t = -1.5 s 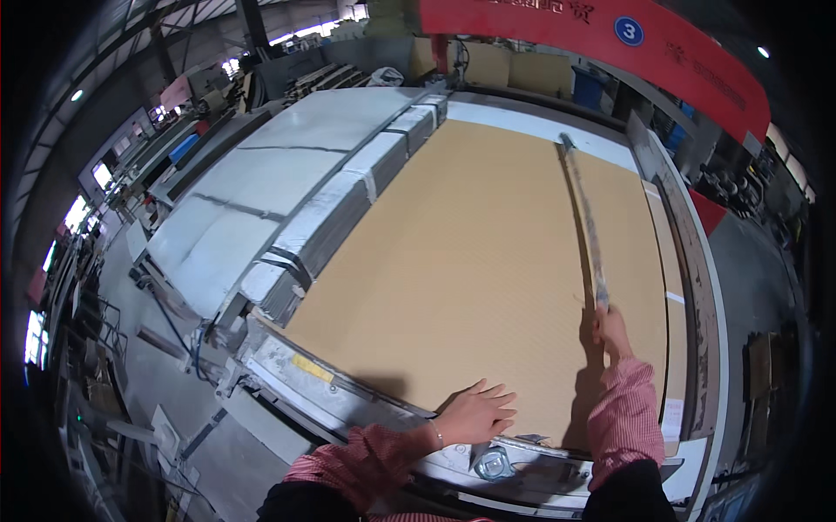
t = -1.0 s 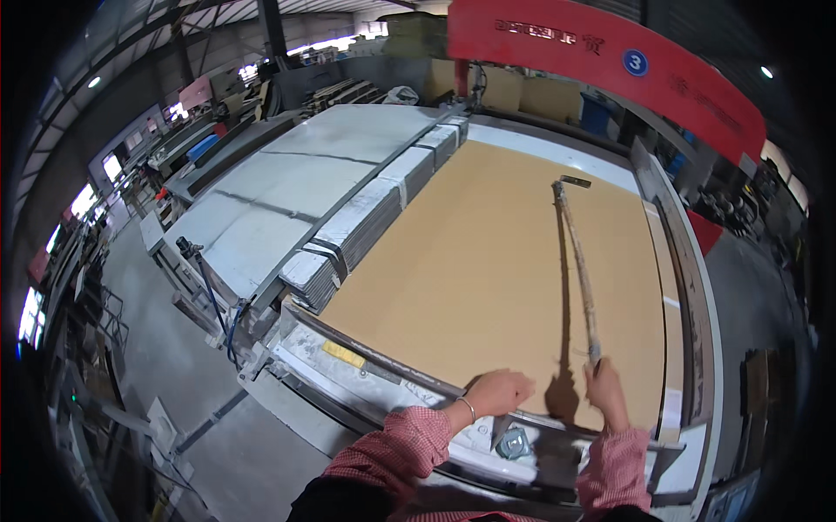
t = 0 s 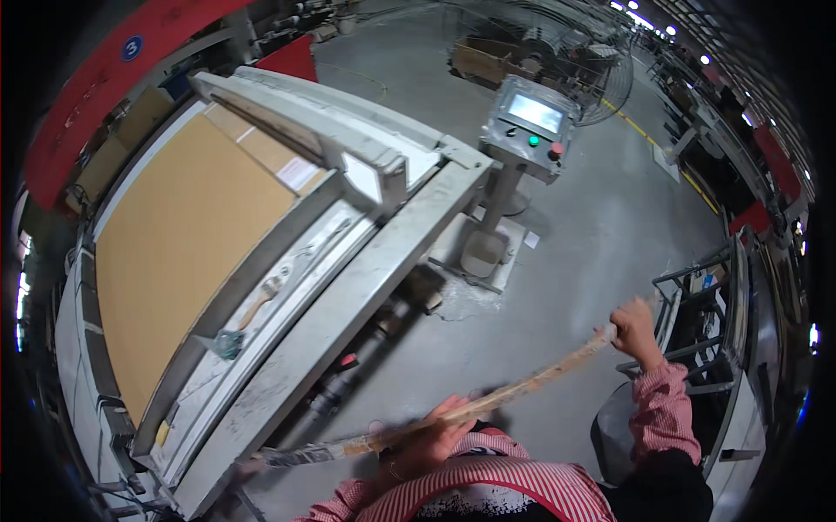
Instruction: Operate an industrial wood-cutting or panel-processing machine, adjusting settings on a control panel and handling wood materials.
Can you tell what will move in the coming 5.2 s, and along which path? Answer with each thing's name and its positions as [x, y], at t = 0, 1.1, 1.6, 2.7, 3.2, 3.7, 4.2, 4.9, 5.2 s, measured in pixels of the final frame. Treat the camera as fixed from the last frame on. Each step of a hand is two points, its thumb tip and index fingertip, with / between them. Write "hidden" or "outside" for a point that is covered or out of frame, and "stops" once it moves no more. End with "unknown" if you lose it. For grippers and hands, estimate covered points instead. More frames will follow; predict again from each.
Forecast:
long wooden pole with metal hook: [455, 415] [499, 247] hidden [504, 239] stops
dark flat bar with red ends: [333, 373] [333, 373] [333, 373] [376, 424] [377, 492] [149, 253] [208, 172] [224, 167] [224, 167]
left hand: [453, 421]/[459, 399] [490, 421]/[484, 421] [457, 461]/[453, 465] [367, 421]/[373, 414] outside/[367, 518] [118, 235]/[123, 228] [221, 168]/[227, 169] [236, 237]/[218, 225] [249, 255]/[244, 263]
right hand: [606, 327]/[617, 326] [505, 216]/[497, 207] [393, 368]/[396, 360] [449, 386]/[454, 367] [443, 387]/[434, 378] [317, 309]/[322, 302] [240, 223]/[249, 225] [316, 197]/[315, 181] [430, 198]/[425, 187]

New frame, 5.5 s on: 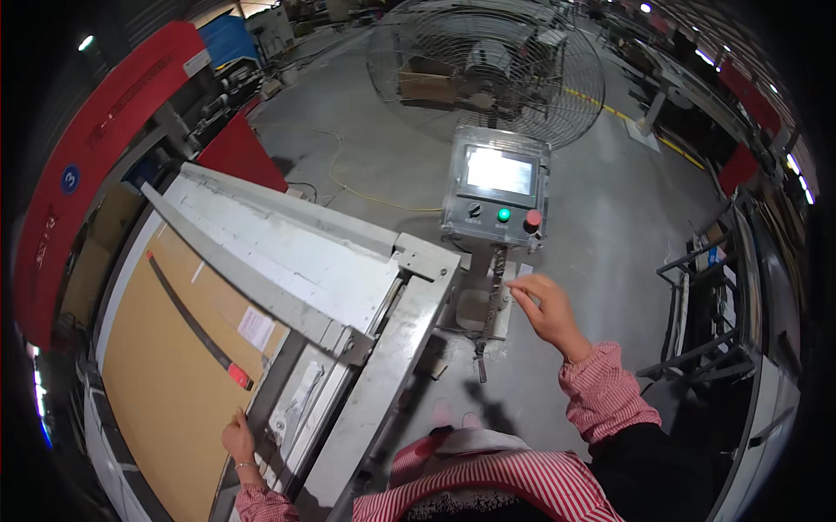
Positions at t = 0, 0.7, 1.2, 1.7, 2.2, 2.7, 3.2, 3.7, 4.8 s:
left hand: [238, 410]/[244, 421] [241, 422]/[238, 422] [318, 397]/[303, 386] [425, 336]/[416, 325] [440, 333]/[434, 323] [463, 331]/[463, 324] [468, 327]/[467, 319] [472, 323]/[472, 312] [493, 330]/[483, 322]
right hand: [517, 293]/[513, 285] [497, 193]/[496, 189] [511, 165]/[506, 159] [451, 153]/[451, 157] [454, 154]/[455, 158] [456, 159]/[458, 164] [456, 156]/[460, 160] [535, 187]/[531, 183] [543, 182]/[536, 181]

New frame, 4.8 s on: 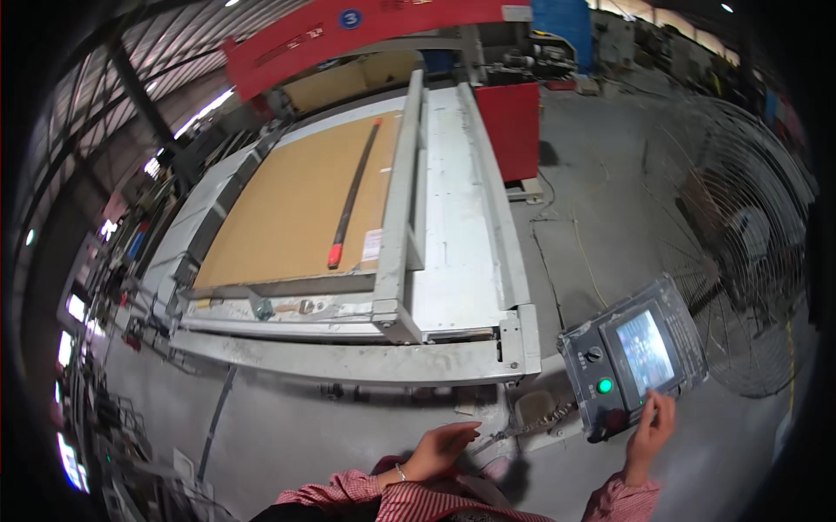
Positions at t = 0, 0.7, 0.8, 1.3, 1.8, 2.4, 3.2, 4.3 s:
left hand: [470, 437]/[477, 425] [364, 489]/[370, 480] [353, 495]/[357, 490] outside outside outside outside [190, 480]/[190, 476]
right hand: [651, 402]/[649, 394] [415, 475]/[411, 469] [383, 484]/[379, 478] [302, 508]/[299, 505] [278, 496]/[278, 493] [260, 491]/[265, 487] [251, 493]/[256, 488] [165, 421]/[170, 419]

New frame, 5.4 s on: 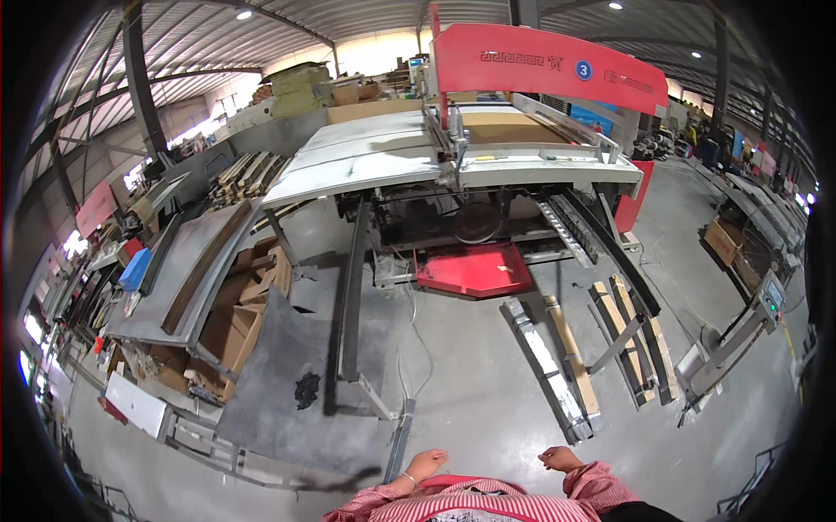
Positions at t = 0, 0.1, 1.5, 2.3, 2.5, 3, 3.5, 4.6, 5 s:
bundle of cut board strips: hidden hidden [453, 166] [464, 213] [467, 208] [467, 206] [467, 213] [472, 261] [494, 315]
long brown metal beam: hidden hidden [433, 179] [433, 179] [433, 179] [433, 179] [433, 179] [457, 182] [457, 192]
left hand: [446, 458]/[444, 454] [433, 430]/[431, 428] [457, 198]/[460, 187] [473, 220]/[475, 228] [471, 218]/[473, 224] [470, 220]/[473, 225] [469, 224]/[471, 228] [478, 229]/[459, 225] [473, 299]/[478, 300]
right hand: [540, 460]/[544, 462] [531, 444]/[535, 448] [475, 297]/[479, 302] [466, 347]/[467, 357] [468, 360]/[465, 370] [468, 378]/[464, 383] [457, 288]/[456, 293] [441, 311]/[433, 308] [461, 382]/[454, 377]

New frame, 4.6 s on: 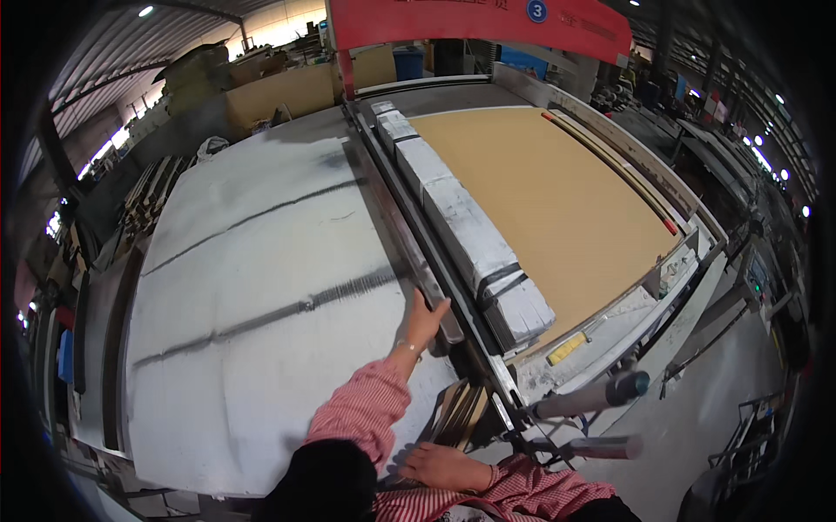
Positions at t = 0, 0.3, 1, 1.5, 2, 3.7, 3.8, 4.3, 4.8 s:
bundle of cut board strips: [457, 415] [510, 521] hidden hidden hidden hidden hidden hidden hidden
long brown metal beam: [398, 232] [407, 273] hidden hidden hidden hidden hidden hidden hidden
left hand: [442, 299]/[408, 285] [461, 450]/[465, 431] unknown
right hand: [420, 479]/[406, 472] outside unknown

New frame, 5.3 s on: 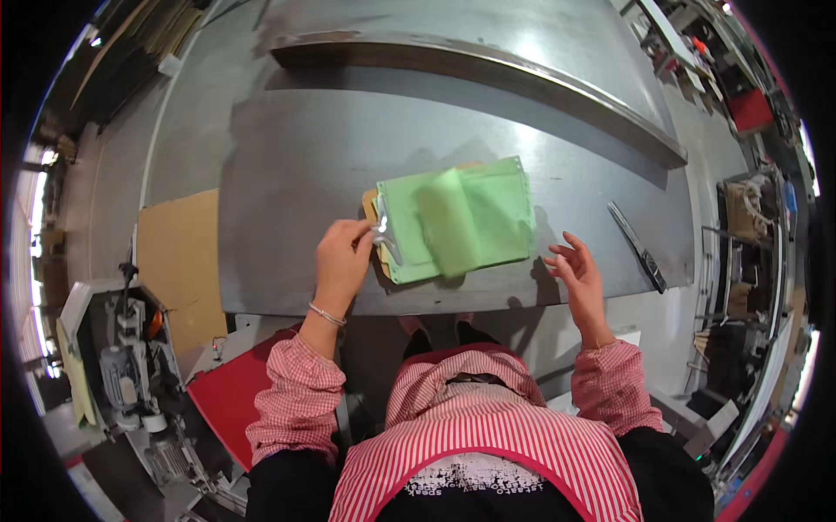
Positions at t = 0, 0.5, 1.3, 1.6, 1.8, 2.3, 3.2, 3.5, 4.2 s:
clipboard with green forms: [451, 222] [475, 196] [454, 197] [447, 180] [452, 183] [439, 196] [449, 203] [466, 206] [526, 290]
left hand: [369, 239]/[366, 223] [481, 255]/[460, 223] [466, 257]/[462, 230] [395, 258]/[390, 248] [344, 265]/[339, 256] [340, 275]/[337, 269] [386, 265]/[368, 255] [396, 252]/[372, 243] [413, 251]/[423, 232]
right hand: [559, 259]/[562, 237] [532, 266]/[543, 238] [529, 273]/[540, 243] [505, 272]/[521, 231] [471, 275]/[479, 234] [471, 270]/[479, 234] [473, 266]/[481, 233] [492, 246]/[514, 212] [565, 276]/[558, 270]

